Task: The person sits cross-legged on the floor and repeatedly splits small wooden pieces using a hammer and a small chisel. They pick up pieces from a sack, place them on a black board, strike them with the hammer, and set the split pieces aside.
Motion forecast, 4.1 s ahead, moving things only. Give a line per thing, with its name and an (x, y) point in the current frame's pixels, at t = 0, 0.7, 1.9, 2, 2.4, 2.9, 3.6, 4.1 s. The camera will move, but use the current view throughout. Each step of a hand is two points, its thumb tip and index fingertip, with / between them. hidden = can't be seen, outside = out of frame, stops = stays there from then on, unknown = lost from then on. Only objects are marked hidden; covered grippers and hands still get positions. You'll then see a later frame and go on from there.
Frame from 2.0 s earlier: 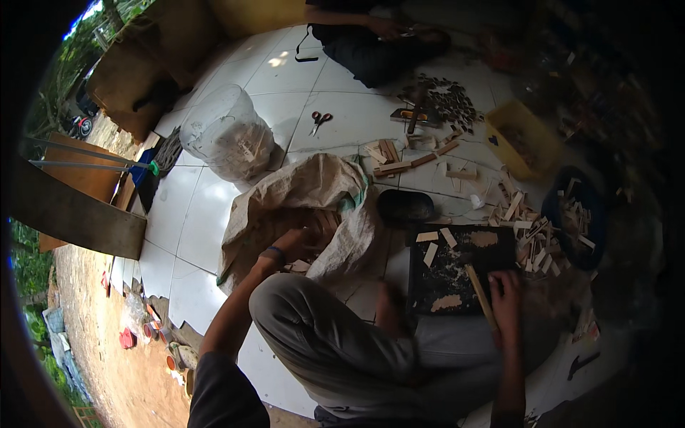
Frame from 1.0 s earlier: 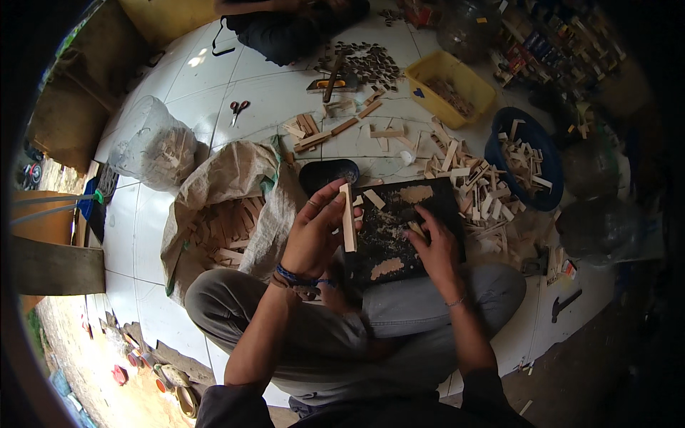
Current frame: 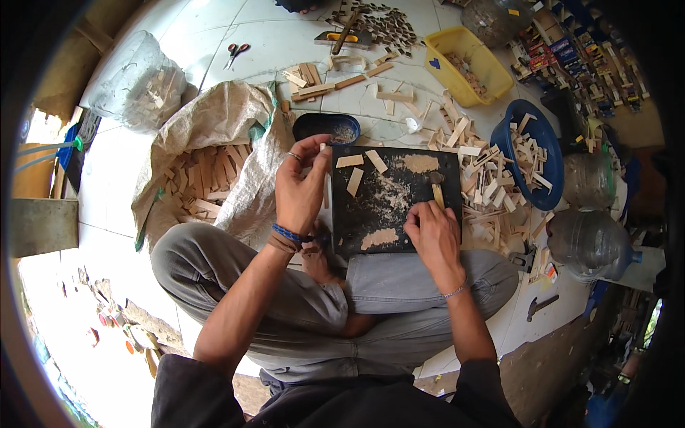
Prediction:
long wooden strip: (325, 177) (323, 145) (349, 179) (351, 182) (342, 207) (341, 186) (339, 178) (353, 190)
short wooden slat: (377, 160) (377, 160) (393, 189) (393, 191) (390, 187) (383, 190) (392, 196) (416, 217)
short wooden slat: (354, 182) (354, 182) (391, 193) (391, 194) (387, 187) (382, 188) (379, 167) (383, 218)
left hand: (334, 154)/(331, 140) (329, 145)/(331, 140) (379, 184)/(378, 177) (380, 179)/(379, 173) (380, 183)/(379, 174) (378, 183)/(375, 172) (368, 170)/(362, 149) (363, 174)/(359, 144)
right hand: (412, 218)/(418, 214) (403, 199)/(405, 191) (404, 188)/(403, 181) (401, 193)/(398, 189) (399, 189)/(393, 182) (395, 198)/(389, 190) (392, 215)/(401, 196) (411, 226)/(420, 217)

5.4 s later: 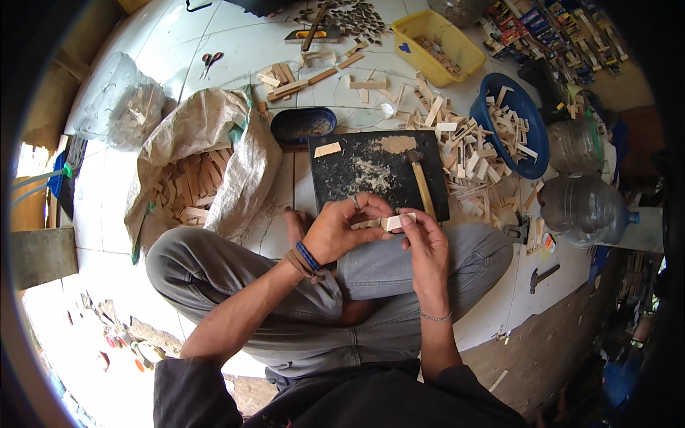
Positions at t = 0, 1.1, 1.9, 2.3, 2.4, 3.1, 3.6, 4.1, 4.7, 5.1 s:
left hand: (385, 234)/(389, 213) (384, 234)/(384, 218) (377, 235)/(376, 223) (379, 234)/(379, 218) (378, 234)/(378, 219) (381, 240)/(380, 223) (382, 249)/(386, 232) (378, 240)/(379, 223) (374, 231)/(372, 213) (377, 232)/(373, 213)
right hand: (405, 218)/(401, 212) (408, 211)/(402, 206) (385, 203)/(381, 190) (392, 195)/(398, 186) (394, 193)/(400, 180) (375, 186)/(376, 181) (372, 193)/(377, 189) (374, 188)/(382, 178) (398, 204)/(398, 195) (394, 209)/(393, 203)

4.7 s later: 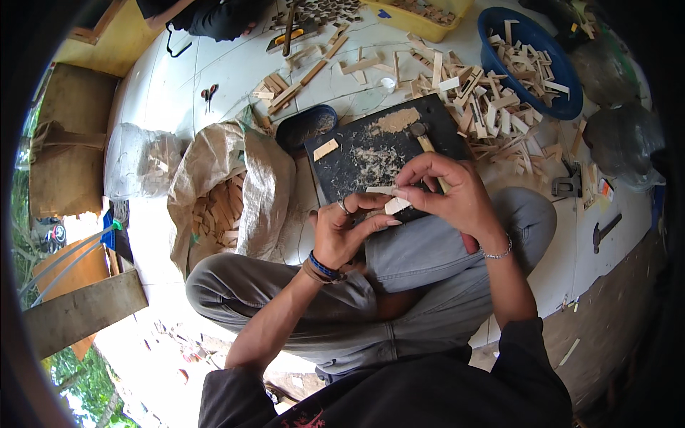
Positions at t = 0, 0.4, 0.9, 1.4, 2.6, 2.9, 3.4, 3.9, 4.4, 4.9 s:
short wooden slat: (398, 203) (401, 205) (397, 207) (399, 209) (402, 199) (400, 201) (403, 198) (406, 198) (412, 195) (403, 190)
left hand: (389, 223)/(383, 204) (392, 223)/(385, 204) (394, 223)/(385, 204) (397, 221)/(391, 204) (391, 228)/(385, 204) (393, 223)/(385, 201) (394, 221)/(386, 199) (397, 221)/(387, 199) (398, 221)/(392, 204) (391, 209)/(387, 201)
right hand: (404, 190)/(402, 181) (401, 197)/(398, 190) (399, 201)/(399, 194) (409, 206)/(402, 198) (397, 197)/(392, 192) (403, 192)/(395, 189) (401, 192)/(396, 189) (403, 194)/(399, 189) (403, 198)/(404, 187) (423, 189)/(443, 167)

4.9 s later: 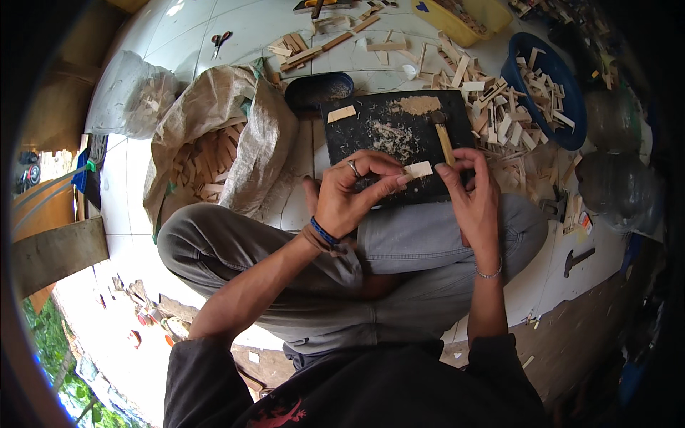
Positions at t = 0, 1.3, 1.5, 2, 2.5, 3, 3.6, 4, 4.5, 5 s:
wooden-handled hammer: (448, 153) (444, 219) (441, 220) (478, 175) (442, 139) stops
short wooden slat: (417, 170) (425, 180) (426, 181) (422, 180) (413, 183) (422, 182) stops
left hand: (402, 186)/(399, 178) (401, 196)/(401, 188) (402, 196)/(401, 185) (406, 195)/(403, 186) (410, 198)/(404, 170) (416, 201)/(411, 178) stops
right hand: (433, 175)/(454, 160) (465, 273)/(468, 238) (467, 272)/(467, 236) (464, 224)/(474, 196) (425, 169)/(427, 185) (431, 167)/(431, 183) stops

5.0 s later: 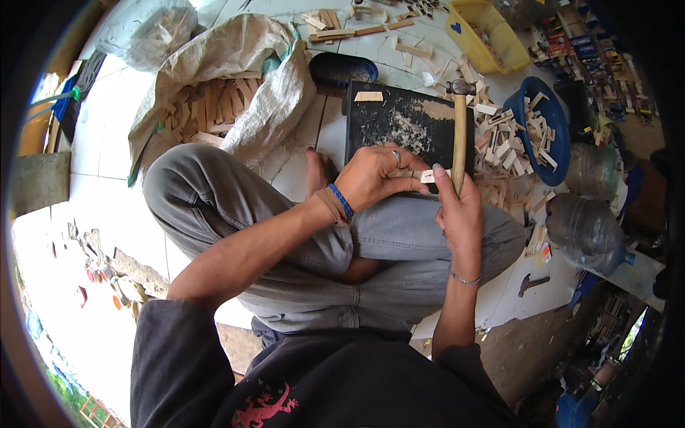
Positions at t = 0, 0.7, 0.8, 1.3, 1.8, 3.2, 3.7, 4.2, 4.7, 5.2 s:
wooden-handled hammer: (459, 146) (460, 144) (458, 142) (466, 206) (462, 208) (489, 222) (467, 217) (483, 227) (534, 253) (477, 158)
short wooden slat: (429, 177) (429, 178) (426, 178) (436, 176) (434, 175) (434, 176) (434, 176) (434, 175) (434, 175) (428, 139)
left hand: (422, 191)/(421, 170) (420, 190)/(424, 173) (419, 189)/(424, 172) (422, 191)/(424, 178) (421, 189)/(422, 175) (415, 189)/(414, 163) (414, 189)/(411, 166) (414, 185)/(409, 163) (416, 187)/(408, 163) (413, 153)/(406, 125)
right hand: (438, 166)/(437, 181) (438, 166)/(436, 182) (437, 166)/(435, 180) (469, 249)/(480, 212) (466, 258)/(481, 223) (467, 261)/(486, 230) (463, 264)/(483, 236) (466, 264)/(489, 237) (480, 267)/(503, 241) (474, 186)/(485, 163)

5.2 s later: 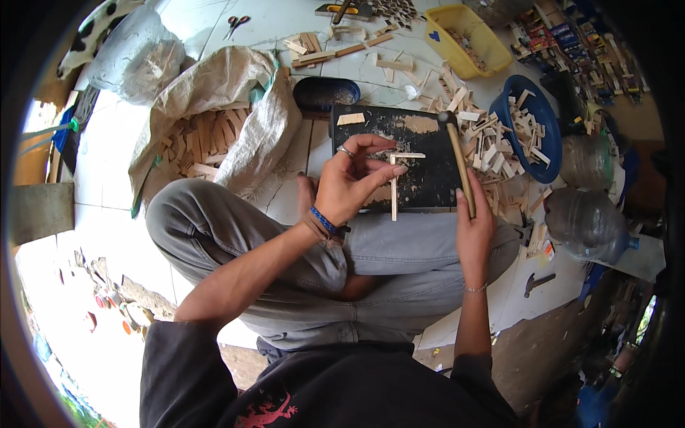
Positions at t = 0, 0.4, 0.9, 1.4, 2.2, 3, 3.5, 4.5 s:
long wooden strip: (394, 190) (386, 176) (377, 147) (368, 163) hidden (368, 169) (372, 171) hidden
short wooden slat: (409, 155) (395, 142) (392, 137) (389, 172) hidden (394, 167) (397, 168) (392, 159)
left hand: (395, 171)/(387, 144) (377, 150)/(376, 142) (379, 154)/(387, 117) (357, 146)/(371, 115) (391, 178)/(392, 151) (386, 179)/(381, 156) (387, 180)/(384, 156) (381, 162)/(380, 151)
right hand: (462, 195)/(471, 171) (414, 196)/(427, 171) (394, 148)/(399, 147) (400, 179)/(402, 173) (408, 160)/(405, 159) (404, 167)/(398, 163) (404, 168)/(399, 165) (408, 161)/(407, 153)

